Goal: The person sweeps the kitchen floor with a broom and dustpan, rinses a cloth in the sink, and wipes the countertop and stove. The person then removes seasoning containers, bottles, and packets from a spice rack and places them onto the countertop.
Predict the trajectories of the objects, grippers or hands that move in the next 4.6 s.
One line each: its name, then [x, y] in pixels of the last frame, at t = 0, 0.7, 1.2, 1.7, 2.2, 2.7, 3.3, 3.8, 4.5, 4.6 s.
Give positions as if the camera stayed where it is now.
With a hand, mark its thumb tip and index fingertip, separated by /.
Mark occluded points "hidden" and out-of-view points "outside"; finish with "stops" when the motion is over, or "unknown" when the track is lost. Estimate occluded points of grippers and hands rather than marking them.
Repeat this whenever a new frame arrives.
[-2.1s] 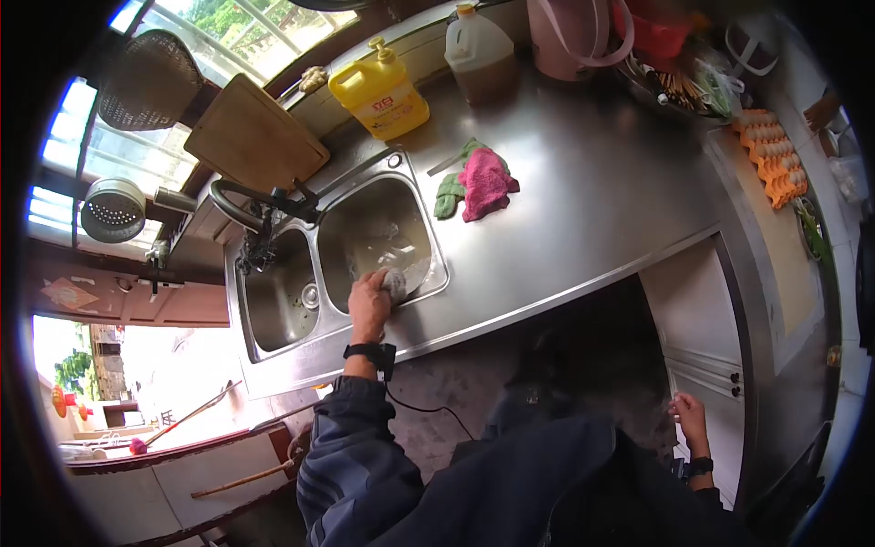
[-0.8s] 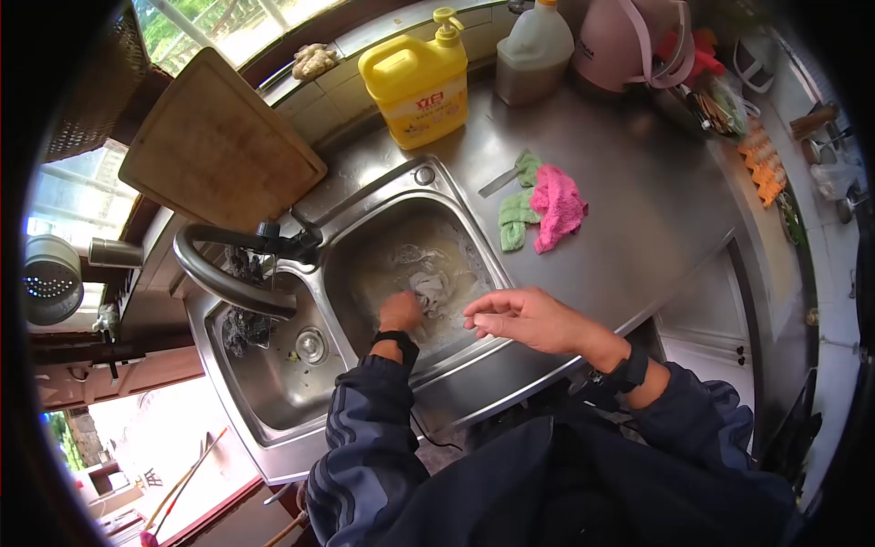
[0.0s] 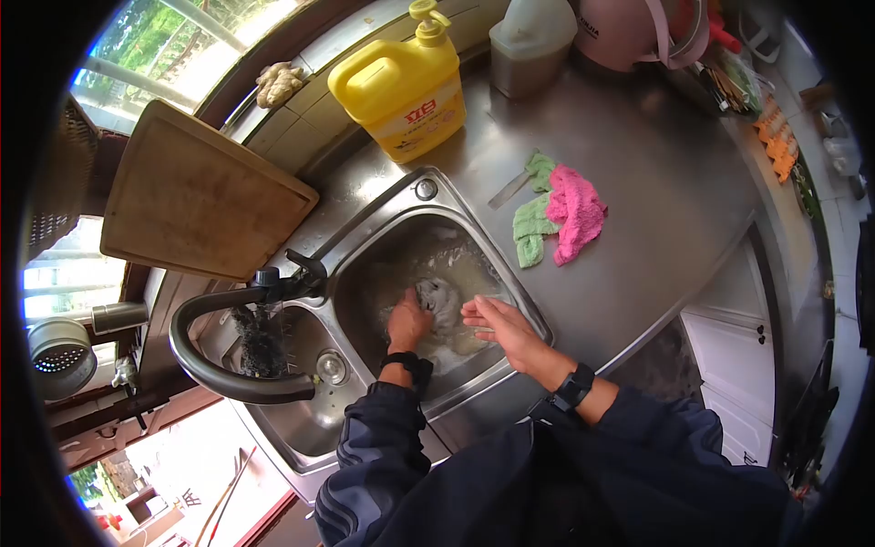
light grey cloth: [437, 301] [469, 323] [434, 309] [462, 320] [430, 308] [452, 326] [409, 338] [419, 340] [418, 333] [428, 326]
left hand: [423, 311]/[412, 292] [460, 324]/[456, 308] [402, 307]/[386, 292] [458, 326]/[459, 311] [403, 312]/[398, 297] [437, 342]/[442, 316] [384, 318]/[392, 301] [400, 315]/[405, 299] [419, 314]/[420, 298] [425, 308]/[428, 295]
right hand: [479, 297]/[465, 309] [463, 286]/[452, 308] [459, 286]/[466, 286] [463, 286]/[447, 304] [455, 294]/[451, 295] [459, 303]/[450, 311] [398, 346]/[397, 350] [401, 352]/[404, 356] [406, 357]/[421, 365] [419, 356]/[444, 354]

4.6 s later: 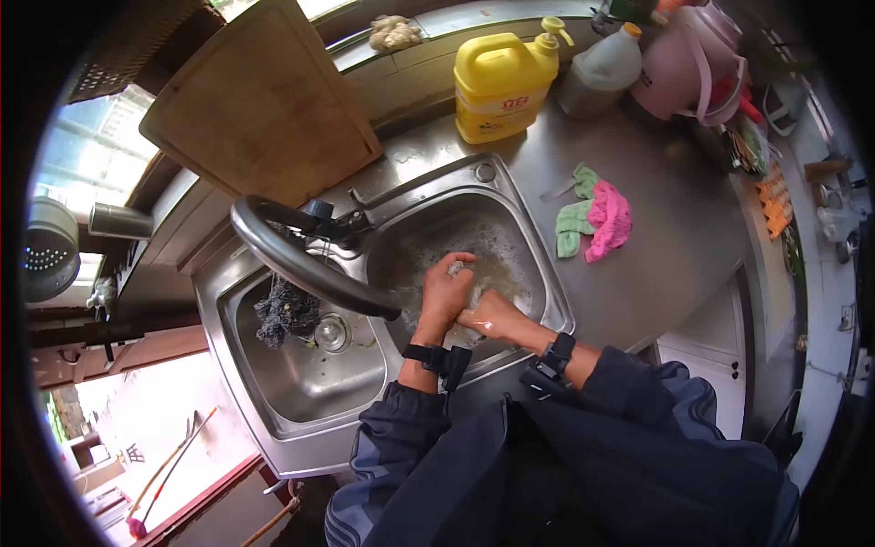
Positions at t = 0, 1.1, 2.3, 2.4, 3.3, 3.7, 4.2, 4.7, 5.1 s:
light grey cloth: [468, 294] [492, 287] [536, 265] [538, 265] [539, 271] [536, 287] [548, 295] [549, 288] [544, 298]
round grey sink stopper: hidden hidden hidden hidden [439, 271] [360, 273] [425, 224] [400, 170] [402, 174]
left hand: [469, 276]/[472, 265] [484, 257]/[481, 247] [463, 288]/[456, 276] [461, 286]/[456, 275] [432, 269]/[433, 262] [346, 283]/[351, 275] [417, 227]/[417, 220] [396, 189]/[396, 180] [404, 197]/[406, 188]
right hand: [456, 320]/[476, 324] [483, 304]/[492, 301] [526, 283]/[524, 269] [526, 283]/[524, 269] [530, 289]/[527, 273] [529, 309]/[526, 285] [537, 314]/[536, 292] [537, 308]/[538, 288] [535, 317]/[537, 293]

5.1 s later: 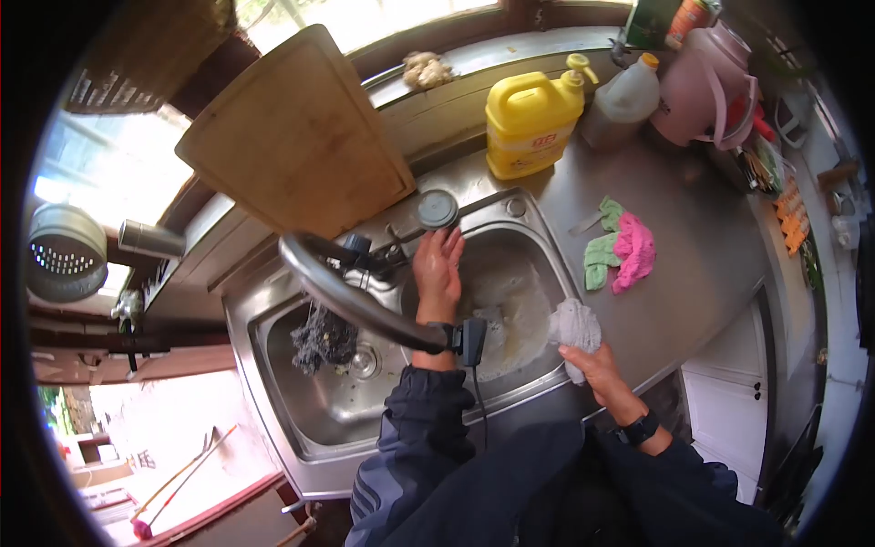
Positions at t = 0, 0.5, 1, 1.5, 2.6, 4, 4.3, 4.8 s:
light grey cloth: [574, 330] [563, 350] [509, 368] [498, 344] [479, 337] [724, 479] [750, 464] [756, 455]
left hand: [439, 232]/[440, 223] [489, 288]/[495, 272] [523, 338]/[517, 329] [502, 324]/[507, 317] [474, 314]/[477, 298] [732, 455]/[733, 450] [747, 457]/[747, 457] [751, 439]/[743, 441]
right hand: [565, 348]/[567, 325] [555, 368]/[553, 362] [502, 371]/[501, 378] [476, 364]/[498, 370] [486, 378]/[492, 373] [723, 503]/[711, 496] [745, 489]/[749, 472] [766, 469]/[759, 468]

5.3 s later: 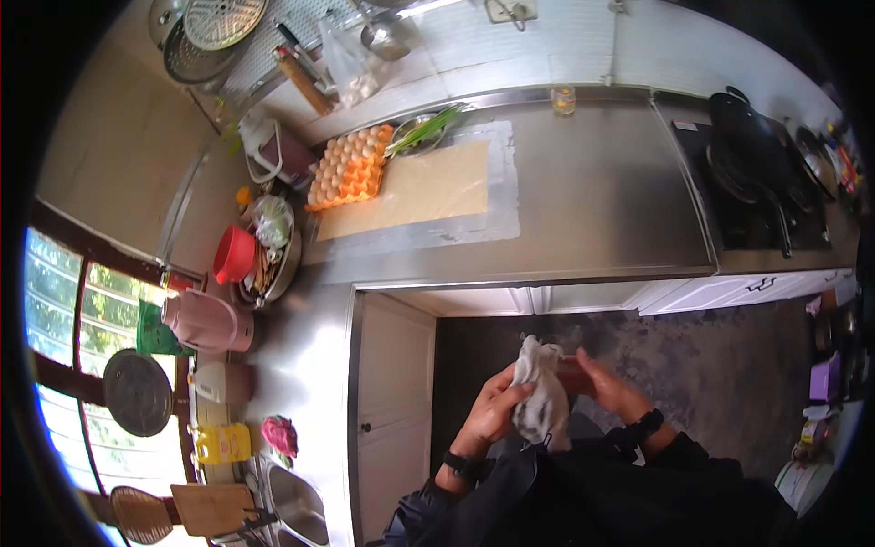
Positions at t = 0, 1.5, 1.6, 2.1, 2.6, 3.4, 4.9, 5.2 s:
light grey cloth: [541, 391] [309, 375] [315, 374] [331, 311] [419, 238] [508, 169] [650, 145] [649, 133]
left hand: [533, 386]/[543, 360] [279, 411]/[284, 404] [285, 404]/[286, 398] [333, 308]/[316, 308] [420, 244]/[407, 227] [519, 150]/[507, 134] [660, 133]/[656, 118] [659, 118]/[655, 104]
right hand: [580, 348]/[556, 359] [312, 321]/[320, 322] [304, 312]/[308, 302] [501, 318]/[502, 315] [534, 291]/[532, 290] [563, 270]/[567, 274] [695, 312]/[690, 314] [703, 313]/[696, 316]

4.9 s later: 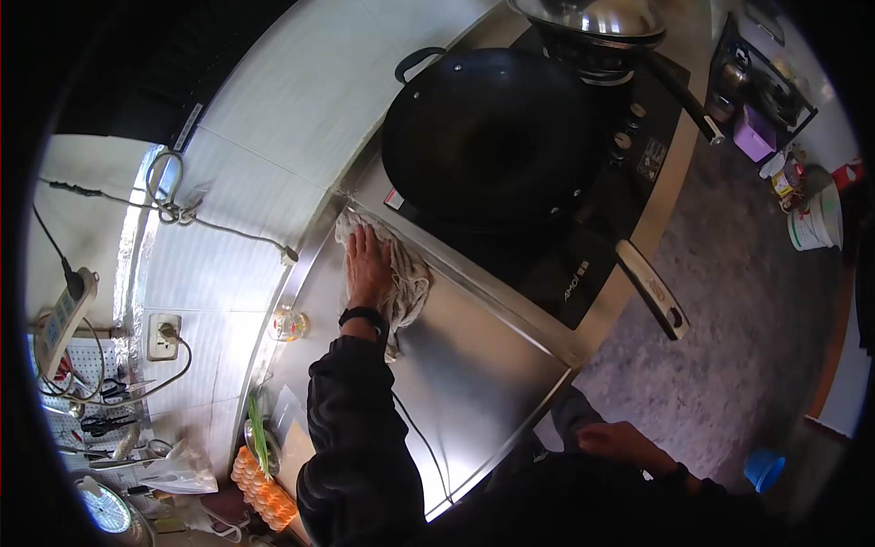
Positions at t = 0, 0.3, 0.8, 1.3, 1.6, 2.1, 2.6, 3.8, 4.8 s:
light grey cloth: [392, 273] [379, 251] [411, 282] [501, 357] [538, 388] [436, 267] hidden [626, 182] [692, 141]
left hand: [387, 245]/[367, 227] [371, 218]/[354, 202] [429, 252]/[405, 229] [527, 339]/[521, 310] [569, 380]/[564, 360] [401, 223]/[396, 217] [426, 218]/[419, 206] [636, 178]/[608, 159] [709, 157]/[698, 155]
right hand: [584, 447]/[582, 435] [594, 437]/[592, 427] [574, 435]/[574, 421] [616, 421]/[612, 407] [683, 393]/[676, 381] [700, 367]/[694, 359] [689, 346]/[686, 344] [769, 287]/[759, 283] [793, 190]/[786, 191]

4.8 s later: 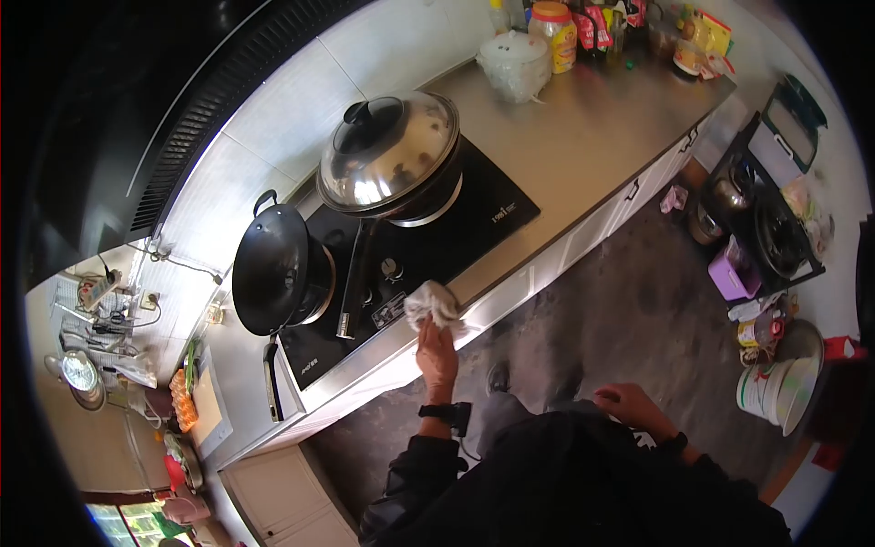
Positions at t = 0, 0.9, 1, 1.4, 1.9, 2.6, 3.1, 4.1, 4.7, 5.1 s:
light grey cloth: [433, 308] [528, 221] [518, 246] [423, 299] [567, 200] [512, 153] [454, 119] [556, 186] [636, 113] [625, 99]
left hand: [444, 329]/[437, 322] [536, 242]/[526, 223] [519, 274]/[516, 257] [445, 310]/[432, 303] [584, 220]/[566, 204] [506, 130]/[486, 134] [451, 100]/[428, 102] [568, 186]/[540, 182] [649, 121]/[630, 107] [632, 97]/[613, 86]
right hand: [599, 402]/[599, 394] [604, 312]/[603, 309] [601, 307]/[599, 305] [640, 288]/[635, 288] [673, 258]/[666, 258] [693, 236]/[689, 239] [686, 203]/[684, 210] [706, 186]/[701, 190] [711, 182]/[704, 187] [726, 181]/[721, 186]

